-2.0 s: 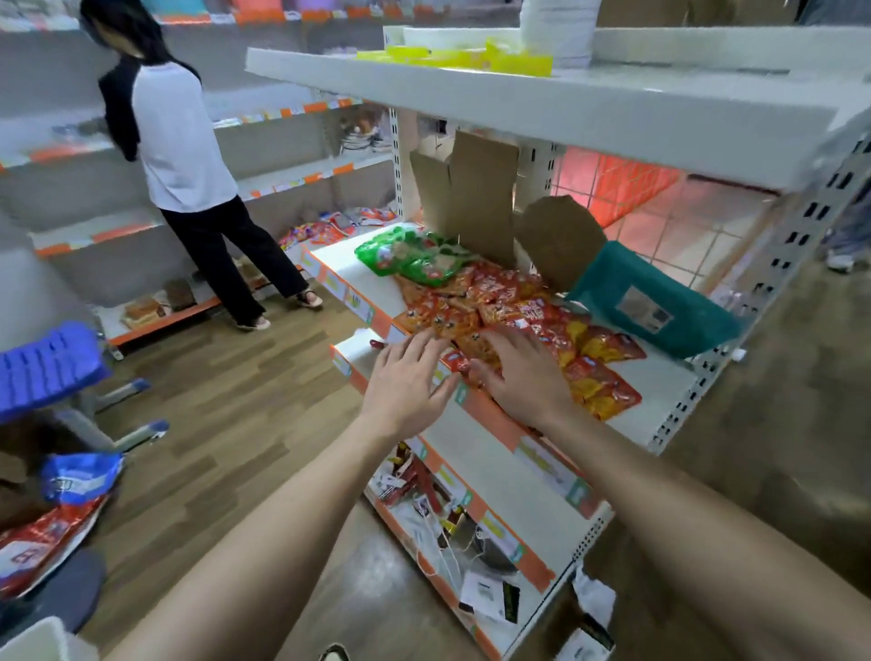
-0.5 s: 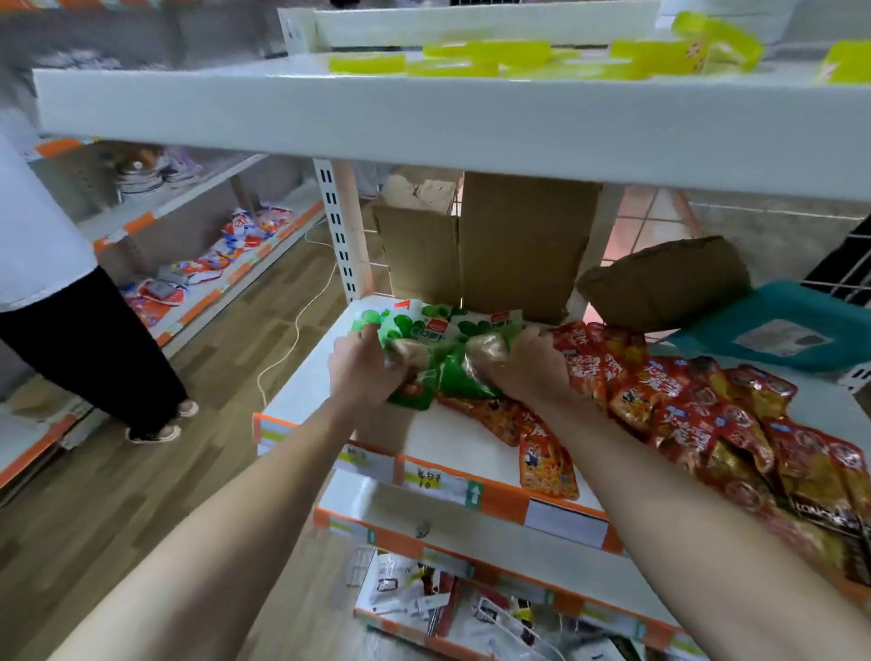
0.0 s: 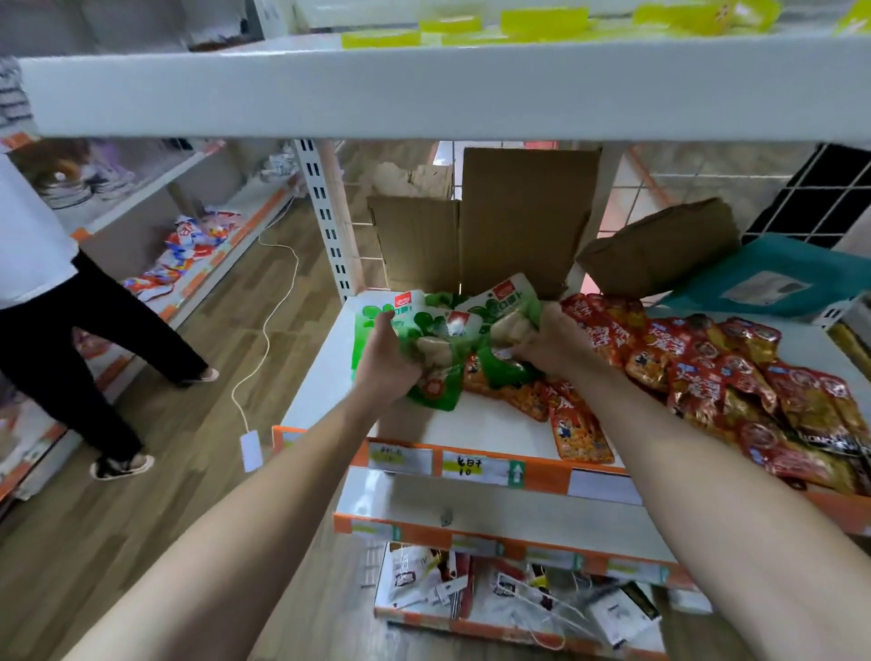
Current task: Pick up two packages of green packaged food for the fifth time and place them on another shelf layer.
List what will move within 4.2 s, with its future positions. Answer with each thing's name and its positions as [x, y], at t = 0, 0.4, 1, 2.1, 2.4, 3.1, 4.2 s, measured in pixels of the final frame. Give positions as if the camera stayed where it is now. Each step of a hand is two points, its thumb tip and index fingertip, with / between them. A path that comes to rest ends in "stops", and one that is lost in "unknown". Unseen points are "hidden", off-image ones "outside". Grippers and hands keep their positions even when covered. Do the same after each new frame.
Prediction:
green pickled radish packet: [434, 358] [468, 370] [490, 380] [848, 444] outside outside hidden
green pickled radish packet: [501, 328] [523, 316] [536, 306] outside outside hidden hidden
left hand: [417, 363]/[392, 316] [442, 355]/[453, 350] [463, 375]/[468, 362] [811, 429]/[819, 413] outside outside unknown
right hand: [503, 353]/[543, 318] [520, 348]/[546, 320] [542, 340]/[558, 316] outside outside outside unknown

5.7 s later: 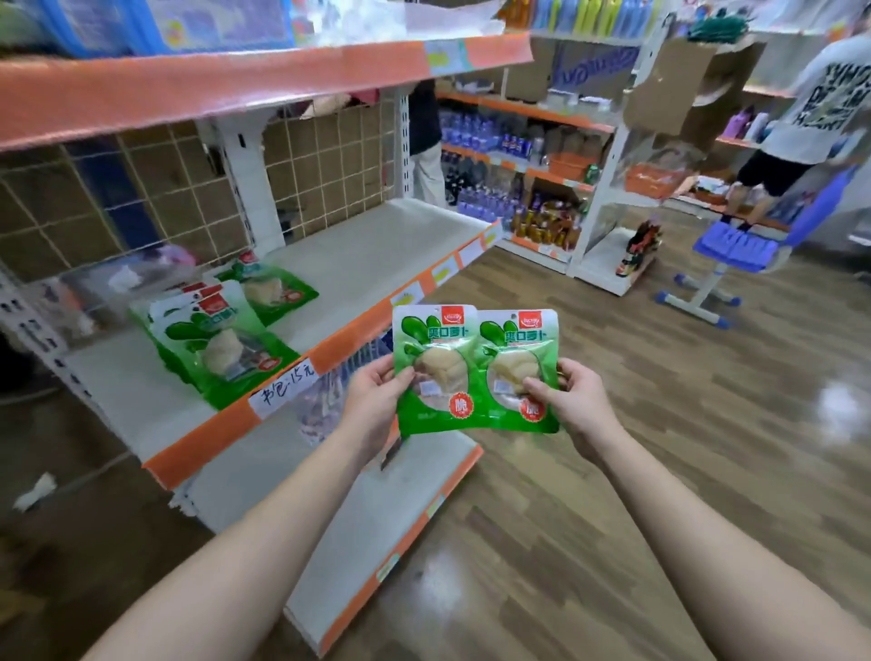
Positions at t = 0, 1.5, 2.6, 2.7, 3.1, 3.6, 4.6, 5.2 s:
green pickled radish packet: [435, 368] [288, 260] [279, 285] [278, 285] [290, 276] hidden hidden hidden
green pickled radish packet: [516, 371] [332, 257] [337, 246] [337, 247] [337, 246] [287, 302] stops
left hand: [413, 378]/[420, 361] [289, 297]/[284, 246] [292, 309]/[286, 271] [291, 310]/[285, 272] [283, 302]/[289, 276] [245, 319]/[239, 311] [239, 333]/[233, 314] [251, 321]/[238, 316]
right hand: [525, 385]/[530, 370] [340, 258]/[341, 251] [346, 248]/[349, 244] [347, 248]/[349, 245] [346, 248]/[348, 243] [299, 294]/[308, 286] [287, 304]/[284, 267] [298, 290]/[288, 259]

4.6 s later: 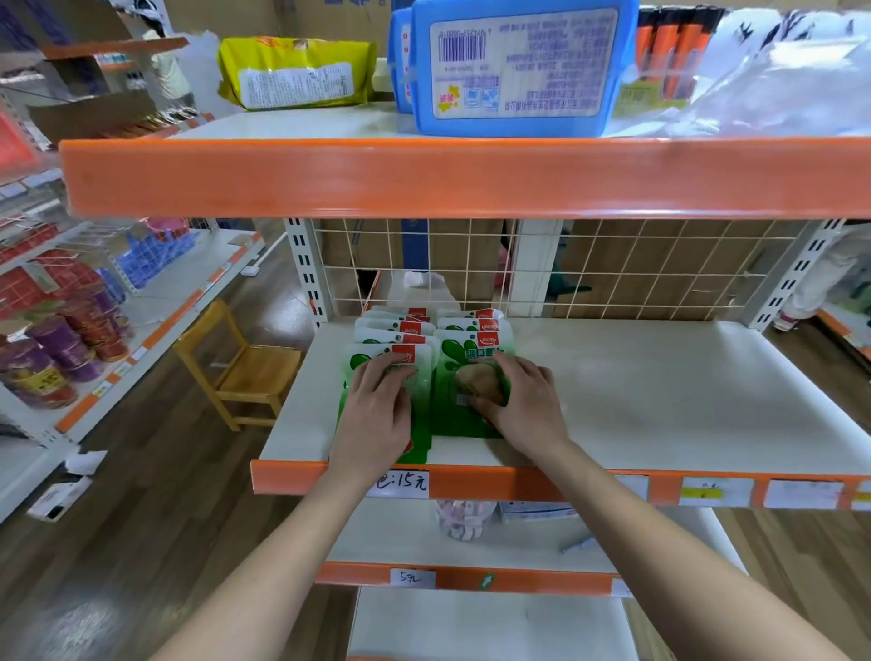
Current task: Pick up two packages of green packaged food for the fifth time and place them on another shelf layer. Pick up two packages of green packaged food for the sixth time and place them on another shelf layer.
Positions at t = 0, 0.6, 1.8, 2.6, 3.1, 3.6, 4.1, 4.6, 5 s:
left hand: [398, 396]/[409, 374] [411, 393]/[412, 378] outside outside outside outside outside outside outside
right hand: [465, 393]/[499, 349] [485, 386]/[504, 345] outside outside outside outside outside outside outside

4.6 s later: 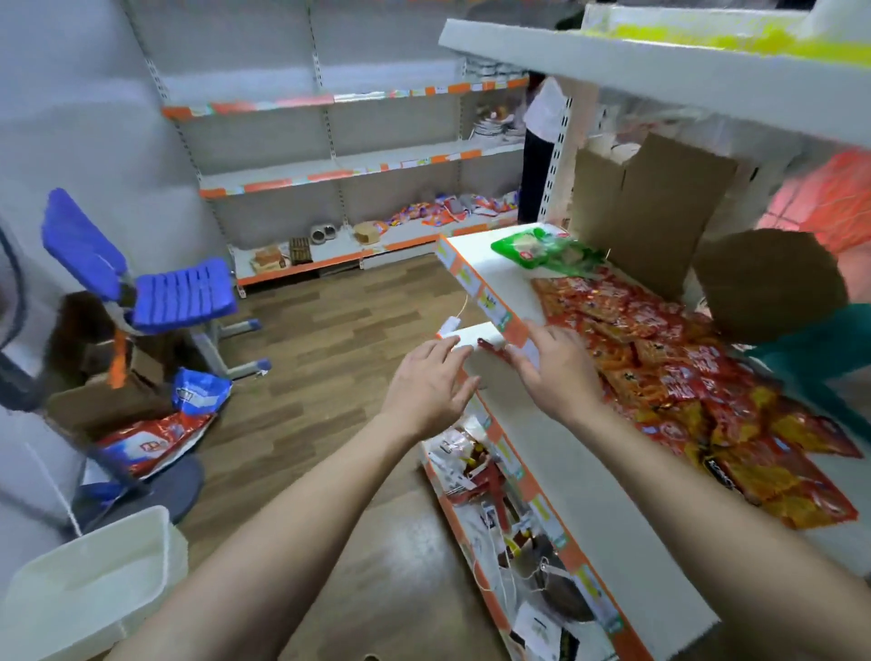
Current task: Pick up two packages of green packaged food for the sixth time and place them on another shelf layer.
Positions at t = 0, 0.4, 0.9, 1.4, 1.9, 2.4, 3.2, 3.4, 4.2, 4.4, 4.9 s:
green pickled radish packet: [528, 247] [528, 247] [528, 247] [527, 250] [524, 232] [520, 227] [542, 250] [573, 268] outside outside hidden
green pickled radish packet: [572, 256] [572, 256] [572, 256] [572, 256] [535, 270] [532, 271] [561, 278] [598, 315] outside outside hidden
left hand: [476, 378]/[465, 351] [446, 295]/[445, 285] [497, 245]/[495, 236] [519, 250]/[514, 236] [501, 229]/[506, 228] [500, 227]/[507, 221] [513, 249]/[527, 244] [539, 263]/[567, 254] outside outside unknown
right hand: [512, 348]/[524, 328] [512, 277]/[516, 297] [535, 262]/[552, 251] [545, 258]/[569, 257] [529, 264]/[543, 256] [501, 263]/[552, 276] [546, 272]/[560, 266] [573, 305]/[596, 306] outside unknown

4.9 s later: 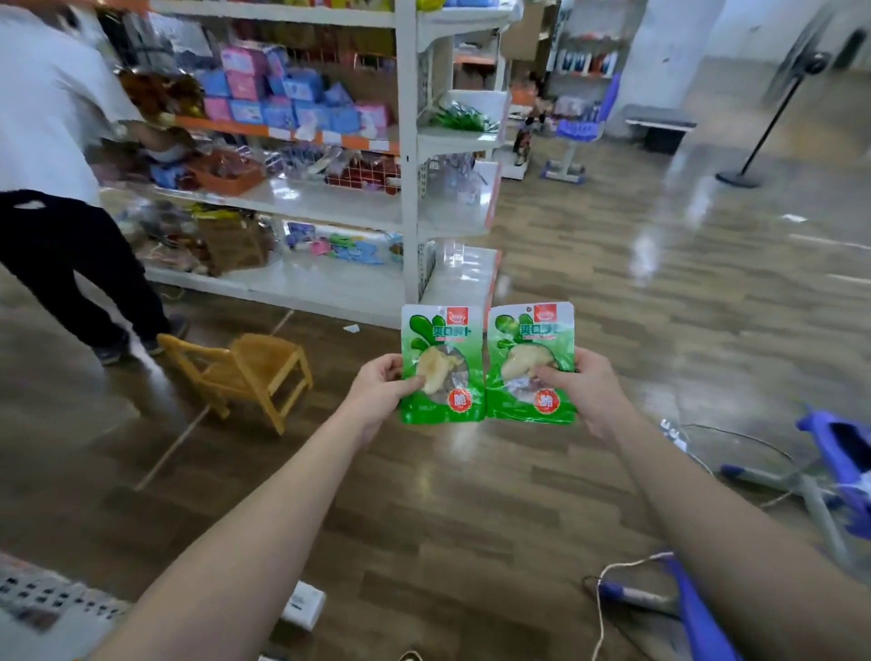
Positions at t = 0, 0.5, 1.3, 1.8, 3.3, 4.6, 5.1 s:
green pickled radish packet: [442, 364] [517, 293] [562, 203] [560, 163] [487, 89] [483, 104] [487, 103]
green pickled radish packet: [531, 363] [581, 301] [604, 207] [594, 171] [487, 92] [473, 99] [478, 84]
left hand: [424, 383]/[419, 369] [502, 306]/[499, 295] [552, 211]/[546, 207] [553, 171]/[549, 165] [489, 95]/[475, 80] [487, 111]/[473, 103] [488, 102]/[476, 103]
right hand: [533, 376]/[535, 358] [585, 307]/[586, 296] [607, 210]/[609, 207] [597, 173]/[597, 172] [490, 93]/[487, 90] [475, 98]/[471, 96] [481, 86]/[475, 83]

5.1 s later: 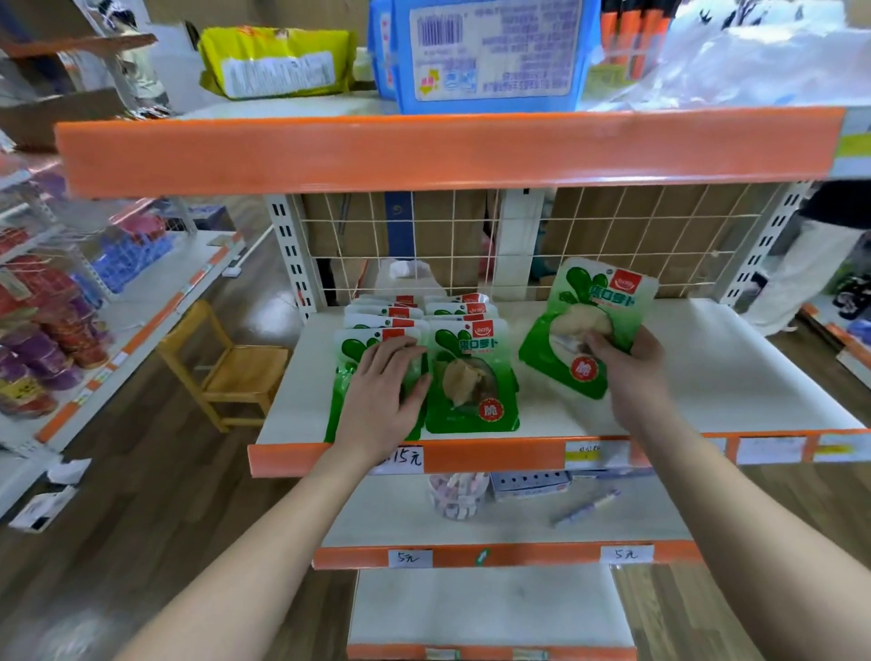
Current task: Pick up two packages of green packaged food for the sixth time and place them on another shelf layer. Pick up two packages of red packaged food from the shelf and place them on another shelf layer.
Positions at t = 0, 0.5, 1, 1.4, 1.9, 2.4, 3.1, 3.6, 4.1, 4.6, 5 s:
green pickled radish packet: [585, 327] [469, 380] [459, 384] [461, 383] [466, 387] [466, 387] hidden hidden hidden hidden hidden
left hand: [427, 375]/[423, 353] [417, 373]/[415, 350] [418, 374]/[418, 354] [419, 375]/[417, 355] [406, 385]/[391, 356] [196, 472]/[173, 439] outside outside outside outside outside
right hand: [588, 336]/[597, 320] [473, 386]/[495, 364] [453, 409]/[456, 366] [454, 412]/[457, 362] [451, 393]/[454, 348] [223, 454]/[225, 396] outside outside outside outside outside

